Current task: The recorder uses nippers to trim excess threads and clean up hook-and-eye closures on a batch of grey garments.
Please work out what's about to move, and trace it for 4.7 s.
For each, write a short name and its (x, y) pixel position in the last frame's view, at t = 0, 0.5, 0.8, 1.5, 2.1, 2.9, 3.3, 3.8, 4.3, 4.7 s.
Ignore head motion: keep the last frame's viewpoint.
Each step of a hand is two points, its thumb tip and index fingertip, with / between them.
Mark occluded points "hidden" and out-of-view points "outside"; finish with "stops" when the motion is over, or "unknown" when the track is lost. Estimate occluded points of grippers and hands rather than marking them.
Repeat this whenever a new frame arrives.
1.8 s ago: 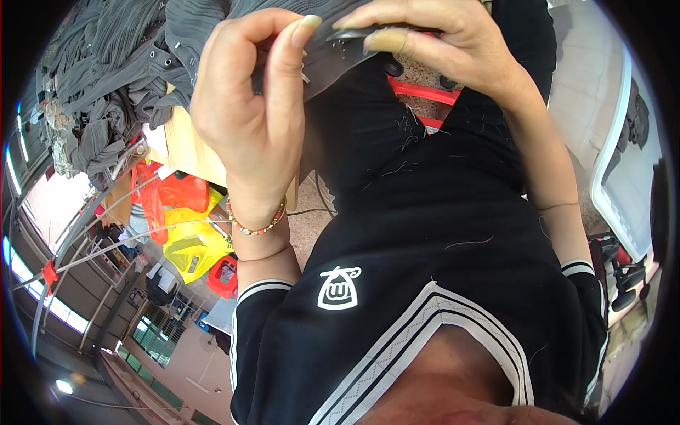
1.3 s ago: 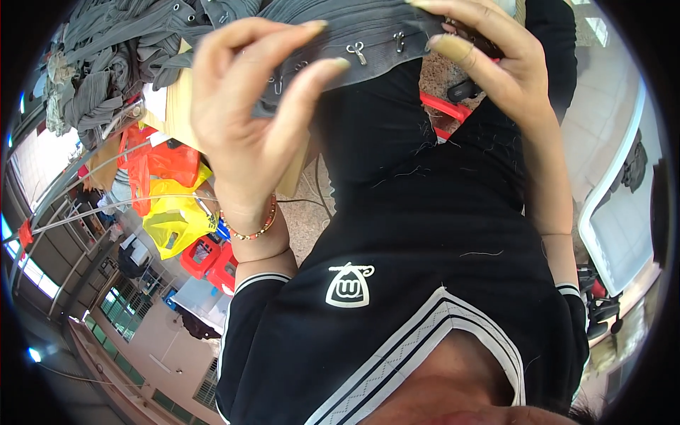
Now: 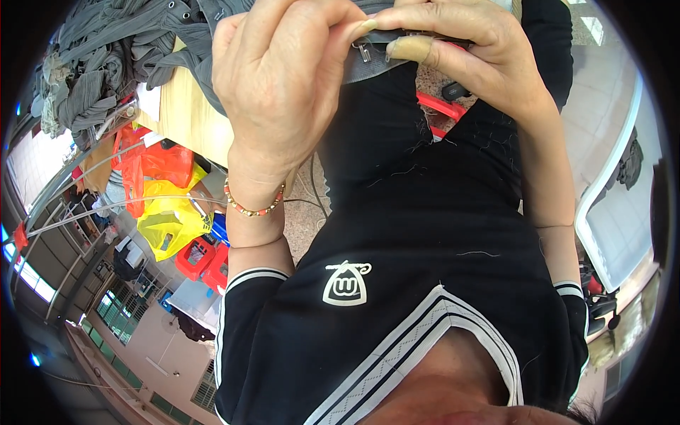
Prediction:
grey ribbed garment with metal hooks: (356, 48) (329, 36) (340, 30) (376, 8) (370, 10) (368, 10) outside (361, 3) (364, 1) outside
metal thread nippers: (409, 35) (441, 12) (484, 7) (508, 11) (444, 40) (440, 40) (452, 45) (444, 39) (451, 46) (441, 40)
left hand: (344, 17)/(340, 12) (243, 60)/(253, 46) (278, 66)/(276, 56) (368, 56)/(374, 22) (353, 29)/(356, 20) (352, 45)/(363, 29) (356, 29)/(364, 21) (358, 52)/(354, 25) (354, 39)/(368, 30) (370, 19)/(370, 10)
right hand: (399, 60)/(370, 19) (419, 40)/(436, 19) (461, 20)/(468, 12) (471, 7)/(477, 2) (431, 60)/(417, 9) (420, 48)/(406, 4) (436, 68)/(438, 33) (432, 59)/(425, 18) (432, 66)/(433, 27) (422, 53)/(406, 9)

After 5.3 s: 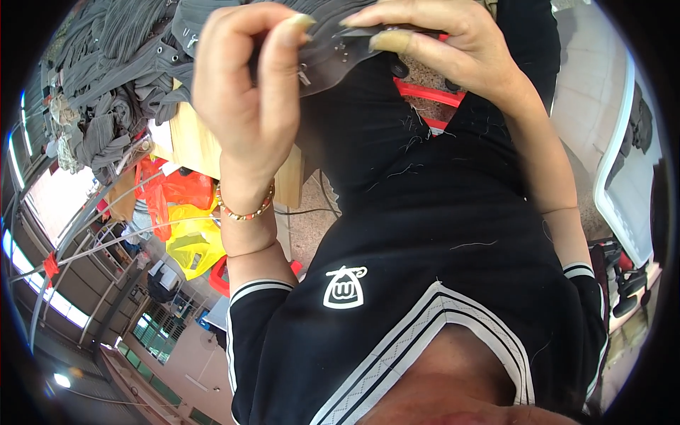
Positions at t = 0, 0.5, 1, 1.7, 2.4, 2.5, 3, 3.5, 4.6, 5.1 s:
grey ribbed garment with metal hooks: (324, 37) (291, 48) (289, 53) (280, 45) (282, 29) (282, 28) (279, 52) (295, 45) (298, 24) (295, 23)
metal thread nippers: (382, 31) (389, 37) (353, 56) (334, 56) (328, 42) (330, 41) (335, 40) (408, 16) (405, 24) (373, 31)
left hand: (267, 29)/(273, 26) (284, 92)/(270, 72) (279, 71)/(273, 65) (274, 62)/(267, 59) (267, 54)/(263, 49) (266, 55)/(262, 49) (220, 68)/(225, 56) (227, 70)/(227, 46) (303, 62)/(287, 42) (295, 52)/(286, 46)
right hand: (371, 48)/(341, 22) (376, 62)/(345, 19) (362, 78)/(313, 40) (341, 77)/(292, 44) (342, 66)/(293, 35) (342, 60)/(294, 31) (341, 62)/(302, 34) (395, 32)/(392, 21) (389, 50)/outside (373, 50)/(336, 8)

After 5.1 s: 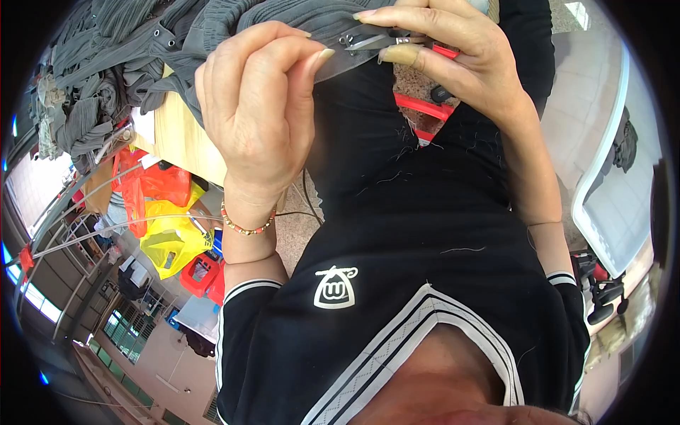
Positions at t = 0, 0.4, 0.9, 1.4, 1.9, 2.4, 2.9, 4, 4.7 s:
grey ribbed garment with metal hooks: (319, 19) (323, 18) (318, 19) (331, 20) (308, 40) (297, 38) (292, 45) (299, 44) (287, 41)
metal thread nippers: (395, 41) (395, 42) (389, 37) (390, 43) (412, 17) (369, 39) (347, 49) (345, 42) (407, 14)
left hand: (312, 49)/(306, 42) (314, 51)/(305, 31) (312, 50)/(310, 42) (317, 36)/(315, 29) (243, 78)/(250, 85) (278, 74)/(278, 46) (284, 69)/(279, 62) (288, 73)/(292, 57) (241, 86)/(241, 63)
right hand: (389, 60)/(364, 12) (389, 61)/(361, 17) (391, 56)/(361, 14) (385, 62)/(352, 22) (404, 41)/outside (374, 67)/(333, 18) (359, 73)/(313, 34) (365, 63)/(321, 35) (369, 39)/(369, 1)

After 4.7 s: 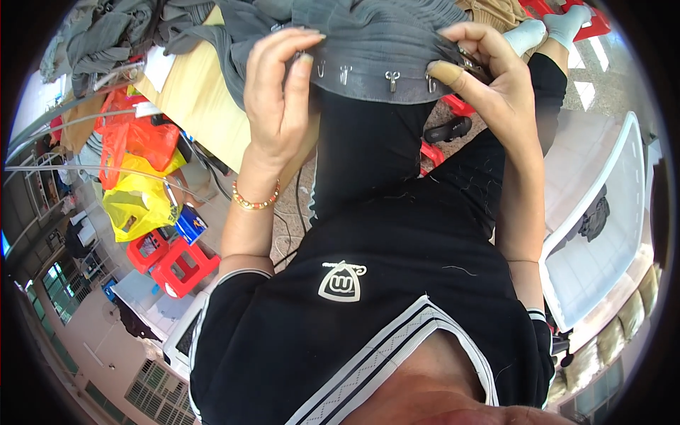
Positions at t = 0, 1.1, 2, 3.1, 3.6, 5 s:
grey ribbed garment with metal hooks: (367, 40) (359, 24) (366, 5) (425, 36) (412, 36) (391, 39)
metal thread nippers: (470, 64) (467, 59) (440, 69) (539, 84) (518, 75) (486, 96)
left hand: (307, 60)/(315, 40) (362, 76)/(347, 48) (270, 53)/(298, 72) (254, 72)/(261, 59) (405, 104)/(412, 71) (428, 158)/(430, 142)
right hand: (432, 70)/(444, 40) (432, 69)/(441, 42) (422, 78)/(425, 58) (519, 87)/(524, 88) (497, 79)/(498, 66) (479, 103)/(476, 79)

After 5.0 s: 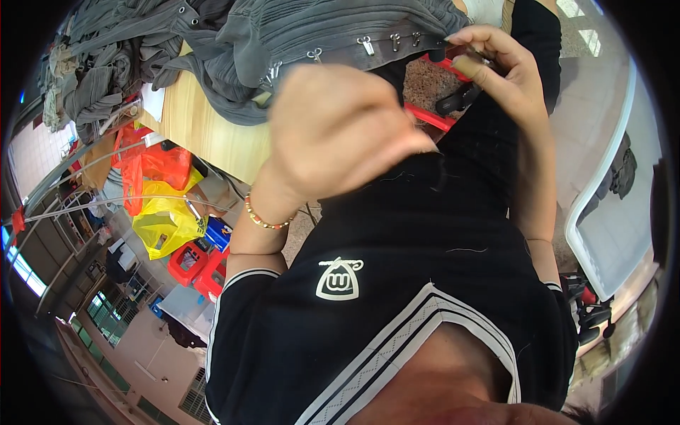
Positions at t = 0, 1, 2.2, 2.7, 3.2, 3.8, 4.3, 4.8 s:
grey ribbed garment with metal hooks: (324, 23) (342, 22) (346, 22) (319, 31) stops
metal thread nippers: (465, 52) (401, 49) (408, 44) (379, 40) (383, 35) (367, 45) (398, 31) (368, 46)
left hand: (402, 134)/(395, 116) (352, 49)/(345, 41) (340, 39)/(333, 37) (266, 43)/(284, 31) (299, 62)/(296, 36) (287, 54)/(285, 48) (297, 60)/(292, 49) (294, 53)/(288, 49)
right hand: (459, 62)/(450, 37) (399, 68)/(374, 24) (402, 59)/(381, 23) (381, 58)/(346, 12) (379, 60)/(348, 5) (372, 70)/(335, 19) (398, 53)/(368, 8) (376, 69)/(340, 23)

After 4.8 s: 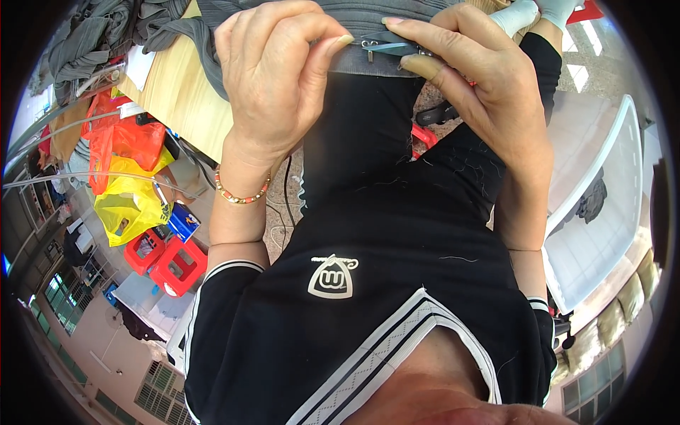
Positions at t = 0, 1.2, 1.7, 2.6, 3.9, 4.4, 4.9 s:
grey ribbed garment with metal hooks: (359, 19) (356, 15) (362, 16) (356, 24) (379, 24) stops
metal thread nippers: (416, 49) (412, 41) (412, 42) (472, 55) (451, 57) (444, 59) (442, 60)
left hand: (331, 35)/(328, 29) (328, 41)/(341, 25) (332, 26)/(339, 18) (292, 71)/(300, 43) (366, 54)/(366, 44) (363, 51)/(351, 34) (366, 54)/(359, 45)
right hand: (416, 73)/(396, 19) (411, 61)/(398, 19) (410, 60)/(395, 20) (445, 59)/(455, 49) (439, 76)/(437, 24) (435, 79)/(426, 28) (433, 77)/(421, 27)

